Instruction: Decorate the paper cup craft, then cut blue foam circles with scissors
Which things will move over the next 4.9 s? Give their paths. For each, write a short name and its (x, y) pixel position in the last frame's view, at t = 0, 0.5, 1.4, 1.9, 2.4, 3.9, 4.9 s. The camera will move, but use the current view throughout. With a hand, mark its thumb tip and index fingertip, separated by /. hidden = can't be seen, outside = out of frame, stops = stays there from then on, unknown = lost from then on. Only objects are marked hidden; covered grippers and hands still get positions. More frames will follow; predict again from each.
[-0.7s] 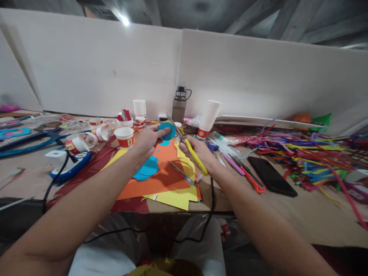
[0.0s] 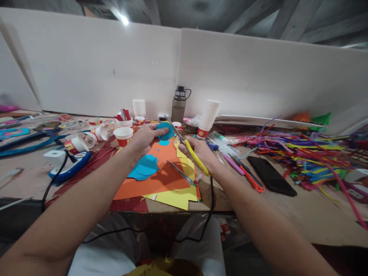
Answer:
scissors with yellow and red handles: (185, 142) (185, 142) (184, 143) (183, 144) (196, 135) (194, 136) (181, 141)
large blue foam circle: (165, 131) (166, 134) (165, 135) (163, 136) (163, 137) (172, 135) (160, 124)
left hand: (170, 128)/(169, 129) (171, 130)/(171, 132) (170, 133)/(170, 133) (168, 135)/(167, 135) (169, 137)/(167, 138) (176, 132)/(174, 133) (162, 119)/(157, 122)
right hand: (177, 146)/(186, 151) (178, 146)/(183, 149) (177, 149)/(181, 150) (177, 150)/(182, 152) (185, 141)/(188, 135) (183, 139)/(185, 135) (174, 147)/(173, 144)

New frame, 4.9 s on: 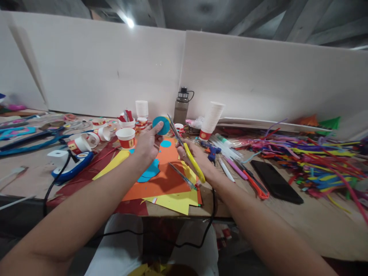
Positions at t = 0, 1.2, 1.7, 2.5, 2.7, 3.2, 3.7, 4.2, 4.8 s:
scissors with yellow and red handles: (183, 143) (185, 143) (185, 143) (186, 144) (186, 144) (186, 145) (185, 145) (186, 146) (195, 138)
large blue foam circle: (162, 126) (168, 131) (169, 132) (168, 132) (169, 134) (168, 134) (167, 134) (167, 136) (176, 145)
left hand: (164, 121)/(159, 124) (171, 127)/(167, 128) (173, 128)/(170, 129) (173, 128)/(171, 128) (174, 130)/(172, 131) (173, 131)/(172, 131) (173, 131)/(172, 132) (172, 133)/(170, 134) (182, 150)/(181, 149)
right hand: (175, 149)/(175, 146) (177, 149)/(181, 152) (178, 147)/(184, 152) (179, 150)/(184, 153) (179, 149)/(184, 152) (179, 151)/(183, 151) (179, 152)/(185, 155) (179, 151)/(184, 155) (183, 146)/(188, 136)

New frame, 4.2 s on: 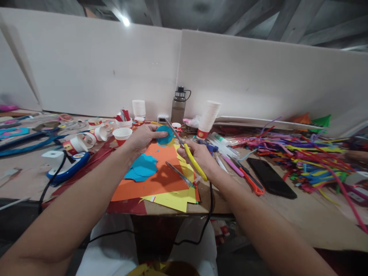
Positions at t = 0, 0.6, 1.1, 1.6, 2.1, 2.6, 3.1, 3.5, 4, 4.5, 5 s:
scissors with yellow and red handles: (183, 144) (192, 136) (203, 133) (203, 136) (200, 135) (202, 134) (200, 135) (199, 135) (195, 138) (194, 139) (190, 139)
large blue foam circle: (164, 135) (174, 143) (180, 140) (182, 140) (178, 141) (177, 139) (177, 140) (177, 139) (172, 137) (176, 139) (171, 136)
left hand: (169, 132)/(168, 132) (179, 148)/(179, 147) (183, 139)/(182, 139) (176, 132)/(180, 137) (182, 139)/(179, 138) (180, 138)/(176, 137) (182, 139)/(177, 139) (180, 135)/(178, 135) (173, 132)/(173, 132) (179, 135)/(178, 135) (172, 130)/(172, 131)
right hand: (176, 150)/(182, 154) (180, 145)/(185, 134) (187, 138)/(197, 132) (188, 139)/(198, 134) (185, 139)/(193, 133) (186, 140)/(194, 133) (184, 142)/(194, 134) (185, 140)/(191, 134) (182, 142)/(185, 136) (181, 141)/(187, 137) (181, 142)/(183, 139)

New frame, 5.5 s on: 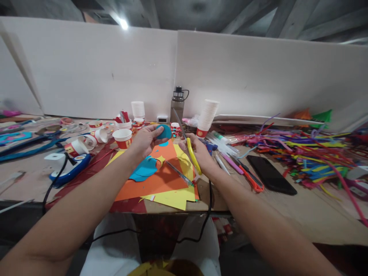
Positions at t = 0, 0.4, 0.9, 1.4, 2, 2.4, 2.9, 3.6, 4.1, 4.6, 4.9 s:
scissors with yellow and red handles: (186, 140) (183, 142) (182, 143) (182, 143) (182, 143) (183, 146) (179, 147) (175, 151) stops
large blue foam circle: (164, 133) (166, 133) (167, 135) (167, 134) (167, 134) (157, 126) (153, 130) (151, 131) (150, 132) (158, 135) (158, 134)
yellow paper circle: hidden hidden hidden hidden hidden hidden hidden (158, 129) (160, 132) (168, 134) (171, 132)
curved yellow paper scrap: (161, 160) (161, 160) (161, 160) (161, 160) (161, 160) (161, 160) (161, 160) (156, 158) (163, 161) (162, 192) (162, 192)
left hand: (165, 128)/(166, 128) (168, 128)/(169, 128) (168, 129)/(170, 127) (169, 129)/(171, 128) (168, 128)/(169, 128) (156, 120)/(156, 121) (154, 123)/(153, 125) (151, 124)/(149, 125) (150, 128)/(149, 128) (158, 129)/(156, 130) (158, 129)/(156, 130)
right hand: (178, 144)/(180, 139) (176, 148)/(179, 140) (175, 150)/(179, 142) (175, 150)/(179, 145) (176, 150)/(180, 145) (180, 150)/(184, 144) (186, 153)/(186, 148) (166, 158)/(159, 159) (168, 158)/(163, 158) (169, 136)/(171, 139) (174, 133)/(176, 138)

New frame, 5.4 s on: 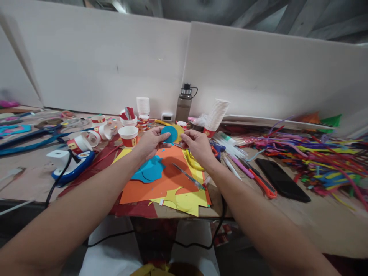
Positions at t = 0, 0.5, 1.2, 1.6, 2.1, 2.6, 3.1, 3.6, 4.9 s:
scissors with yellow and red handles: (192, 156) (192, 156) (192, 156) (194, 153) (190, 140) (188, 140) (186, 140) (197, 139) (188, 134)
large blue foam circle: (169, 135) (167, 132) (165, 133) (159, 130) (166, 131) (167, 132) (167, 132) (173, 142) (154, 133)
yellow paper circle: (179, 134) (175, 129) (173, 129) (165, 126) (172, 127) (175, 127) (174, 127) (180, 142) (177, 148)
left hand: (173, 133)/(171, 130) (169, 131)/(166, 129) (168, 133)/(166, 130) (160, 129)/(157, 126) (167, 130)/(165, 125) (169, 131)/(169, 123) (168, 131)/(168, 124) (175, 143)/(176, 138) (150, 116)/(155, 125)
right hand: (180, 134)/(180, 139) (179, 133)/(179, 135) (192, 145)/(193, 146) (196, 158)/(193, 144) (183, 144)/(184, 137) (180, 145)/(180, 142) (180, 145)/(182, 145) (182, 143)/(184, 135) (182, 139)/(180, 133)

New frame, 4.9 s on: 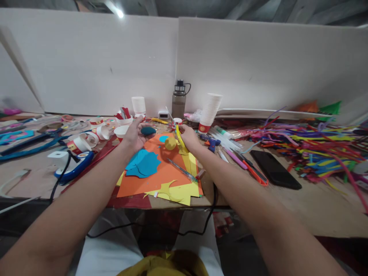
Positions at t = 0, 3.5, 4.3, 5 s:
scissors with yellow and red handles: (176, 129) (153, 128) (152, 130) (181, 141)
left hand: (143, 115)/(149, 123) (149, 116)/(148, 119) (152, 119)/(148, 122) (149, 118)/(146, 120)

